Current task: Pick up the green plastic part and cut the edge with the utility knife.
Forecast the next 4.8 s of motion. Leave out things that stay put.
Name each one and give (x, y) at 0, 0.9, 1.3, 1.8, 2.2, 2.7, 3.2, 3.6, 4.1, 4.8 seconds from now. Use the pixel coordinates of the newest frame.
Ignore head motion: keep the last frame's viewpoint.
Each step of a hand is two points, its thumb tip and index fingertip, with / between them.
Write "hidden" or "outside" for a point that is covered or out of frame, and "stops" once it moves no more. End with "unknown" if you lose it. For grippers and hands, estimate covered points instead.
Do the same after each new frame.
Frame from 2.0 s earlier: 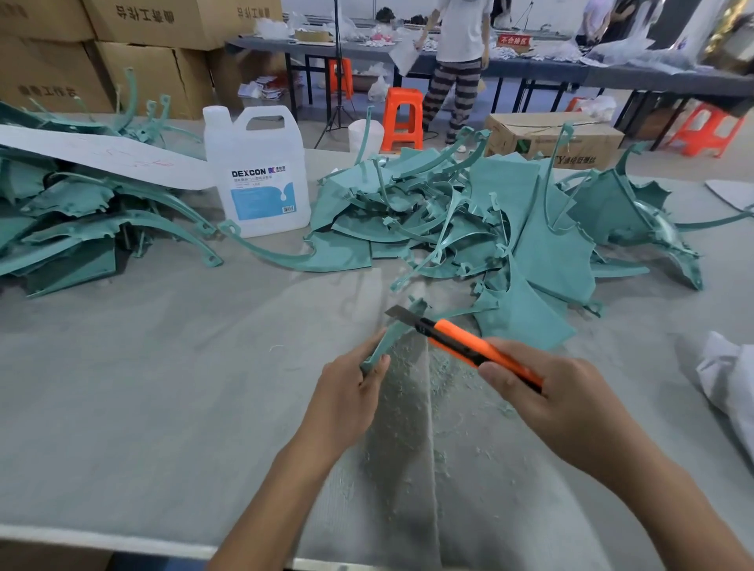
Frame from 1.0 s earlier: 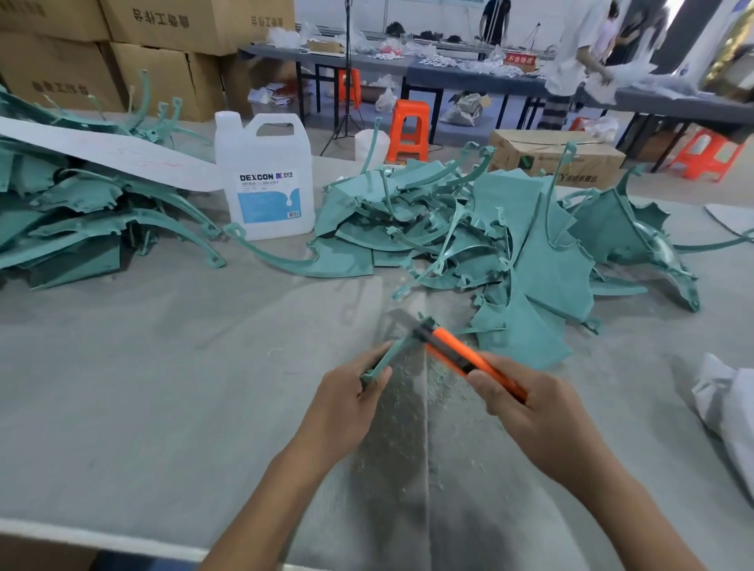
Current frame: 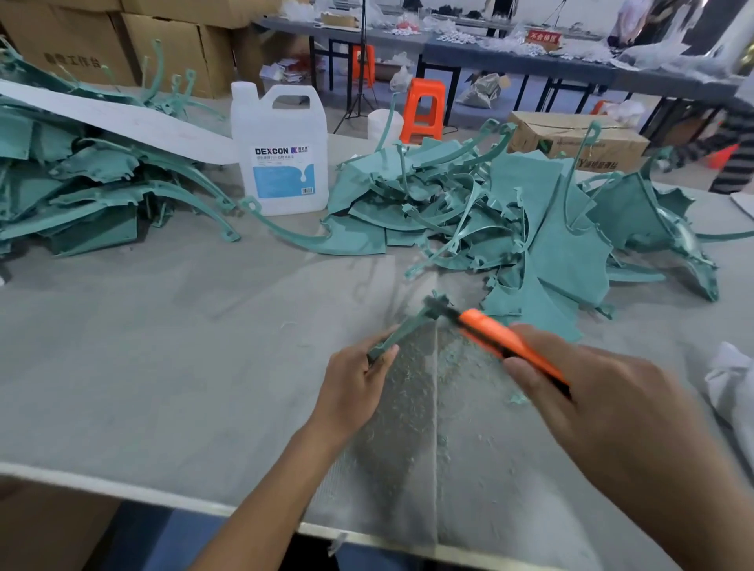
green plastic part with curved arm: (402, 332) (385, 307) (301, 262) (350, 320) (354, 329) (362, 323) (363, 326) (363, 326) (362, 326) (355, 325)
orange utility knife: (497, 337) (556, 321) (556, 343) (491, 383) (466, 372) (444, 359) (450, 334) (440, 357) (438, 354) (537, 394)
left hand: (392, 342)/(379, 341) (376, 335)/(366, 345) (279, 196)/(278, 211) (361, 321)/(355, 314) (338, 329)/(345, 339) (339, 323)/(329, 325) (338, 325)/(332, 330) (338, 324)/(332, 329) (336, 325)/(334, 330) (341, 333)/(341, 340)
right hand: (513, 366)/(498, 333) (574, 347)/(557, 330) (573, 369)/(558, 352) (491, 404)/(481, 404) (464, 391)/(453, 388) (443, 369)/(431, 371) (465, 358)/(445, 344) (441, 367)/(433, 383) (440, 366)/(425, 368) (548, 365)/(563, 345)

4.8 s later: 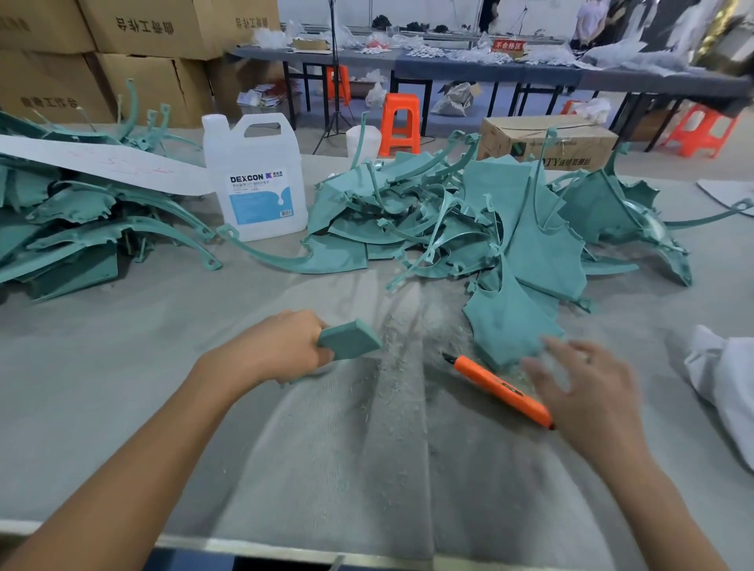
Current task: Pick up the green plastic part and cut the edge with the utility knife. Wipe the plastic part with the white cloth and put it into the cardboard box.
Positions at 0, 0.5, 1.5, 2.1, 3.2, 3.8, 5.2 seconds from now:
green plastic part with curved arm: (339, 341) (311, 286) (438, 324) (417, 262) (388, 308) (414, 310) hidden
white cloth: (725, 377) (738, 373) (526, 250) (441, 303) (480, 344) (363, 280) hidden
left hand: (326, 351)/(327, 358) (308, 304)/(322, 290) (394, 264)/(476, 289) (380, 256)/(460, 297) (365, 271)/(384, 253) (339, 275)/(394, 277) unknown
right hand: (532, 363)/(544, 342) (741, 405)/outside (499, 266)/(502, 225) (387, 356)/(386, 303) (453, 303)/(447, 318) (366, 360)/(353, 297) unknown

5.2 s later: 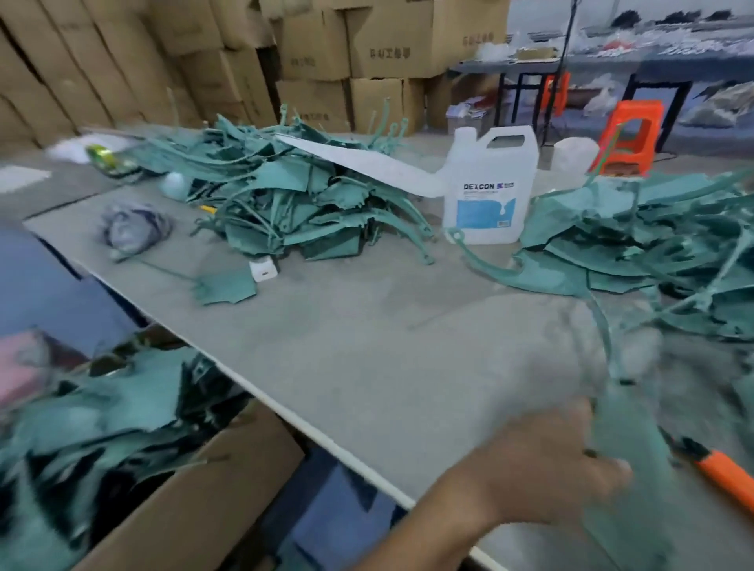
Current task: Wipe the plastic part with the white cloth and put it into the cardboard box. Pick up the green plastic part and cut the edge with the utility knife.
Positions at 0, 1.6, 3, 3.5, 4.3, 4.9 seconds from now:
orange utility knife: (725, 473) hidden hidden outside outside outside
green plastic part with curved arm: hidden hidden (606, 414) (583, 437) (573, 421) (486, 369)

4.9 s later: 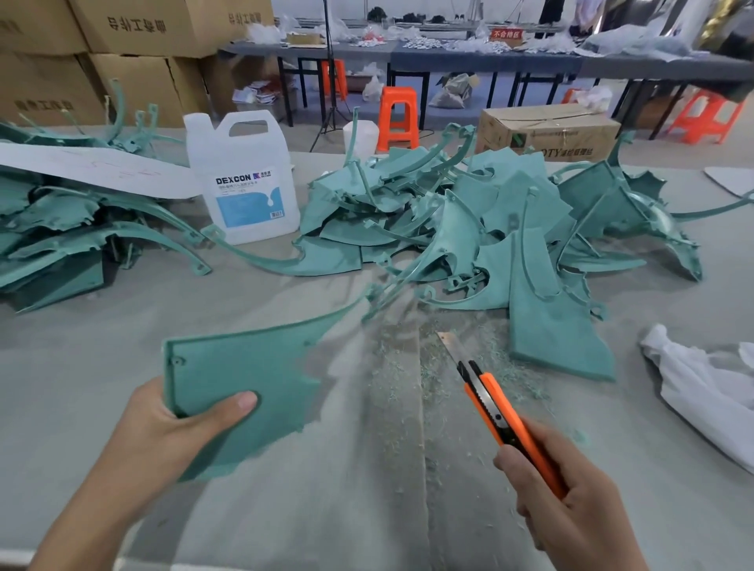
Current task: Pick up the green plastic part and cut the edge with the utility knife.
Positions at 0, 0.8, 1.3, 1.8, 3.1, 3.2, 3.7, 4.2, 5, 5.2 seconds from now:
orange utility knife: (504, 420) (384, 405) (422, 372) (468, 353) (486, 297) (493, 297) (463, 308) (513, 296) (407, 366) (398, 368)
green plastic part with curved arm: (247, 389) (303, 386) (271, 399) (220, 407) (209, 397) (225, 381) (397, 399) (370, 359) (317, 345) (307, 345)
left hand: (248, 409)/(252, 373) (314, 396)/(287, 419) (278, 422)/(262, 426) (216, 455)/(234, 386) (194, 452)/(223, 373) (215, 413)/(235, 361) (334, 412)/(369, 387) (278, 347)/(314, 340) (336, 360)/(334, 328) (330, 357)/(323, 322)
right hand: (499, 460)/(499, 417) (398, 425)/(378, 389) (439, 394)/(419, 349) (477, 367)/(461, 347) (499, 304)/(479, 277) (504, 304)/(486, 285) (450, 338)/(491, 339) (479, 323)/(511, 308) (418, 396)/(408, 353) (408, 396)/(407, 340)

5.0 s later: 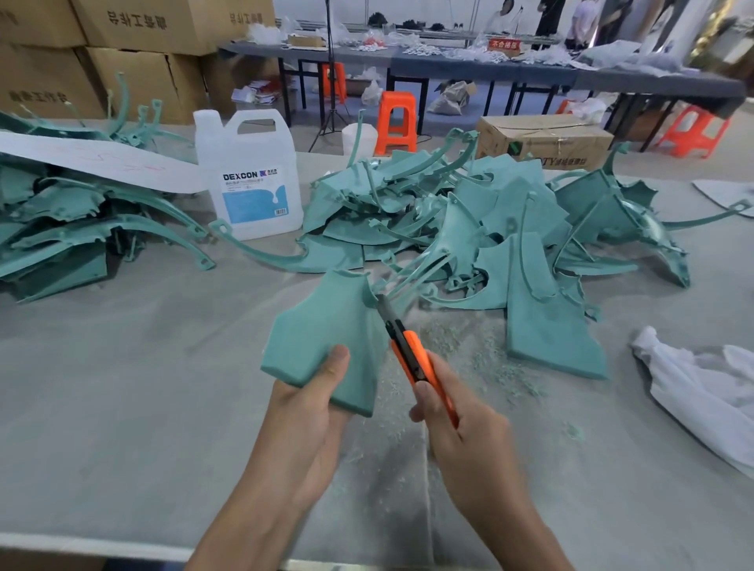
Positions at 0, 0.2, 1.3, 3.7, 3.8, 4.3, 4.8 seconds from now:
orange utility knife: (413, 357) (404, 359) (421, 355) (459, 305) (462, 301) (485, 306) (526, 298)
green plastic part with curved arm: (328, 336) (318, 335) (307, 349) hidden hidden hidden (211, 338)
left hand: (347, 349)/(343, 320) (340, 346)/(334, 314) (321, 365)/(322, 327) unknown
right hand: (423, 385)/(414, 345) (415, 385)/(413, 333) (433, 383)/(426, 344) (464, 325)/(465, 284) (471, 322)/(469, 283) (503, 324)/(487, 289) (540, 314)/(526, 277)

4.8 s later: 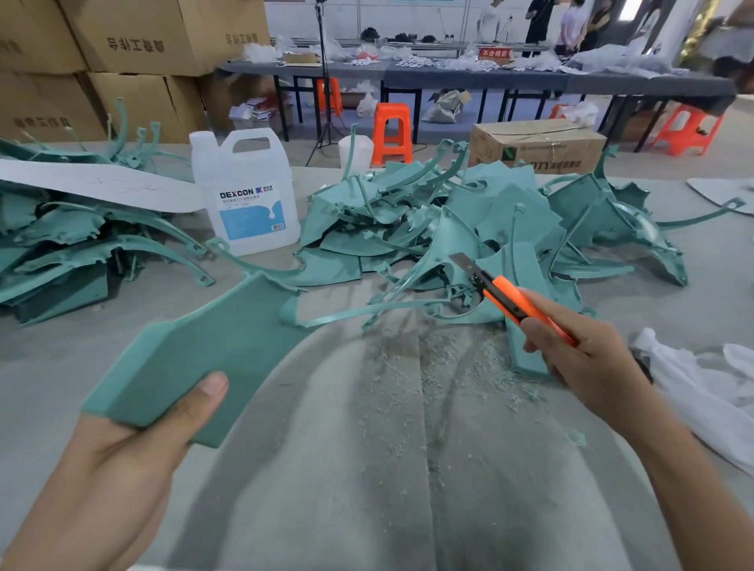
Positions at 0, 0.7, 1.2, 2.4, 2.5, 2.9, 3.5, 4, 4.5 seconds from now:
orange utility knife: (518, 305) (399, 372) (394, 359) (390, 368) (394, 360) (405, 353) (392, 355) (403, 359) (430, 400)
green plastic part with curved arm: (206, 357) (329, 355) (316, 342) (336, 372) (338, 370) (344, 379) (329, 378) (333, 373) (334, 346)
left hand: (219, 383)/(224, 325) (345, 385)/(342, 363) (341, 384)/(344, 374) (351, 404)/(358, 377) (354, 403)/(358, 382) (347, 416)/(341, 397) (356, 414)/(350, 383) (349, 404)/(353, 392) (325, 370)/(330, 304)
right hand: (532, 320)/(517, 284) (392, 389)/(381, 347) (391, 398)/(395, 338) (396, 410)/(397, 351) (397, 401)/(399, 349) (409, 394)/(408, 341) (396, 396)/(399, 347) (407, 396)/(404, 344) (439, 440)/(425, 388)

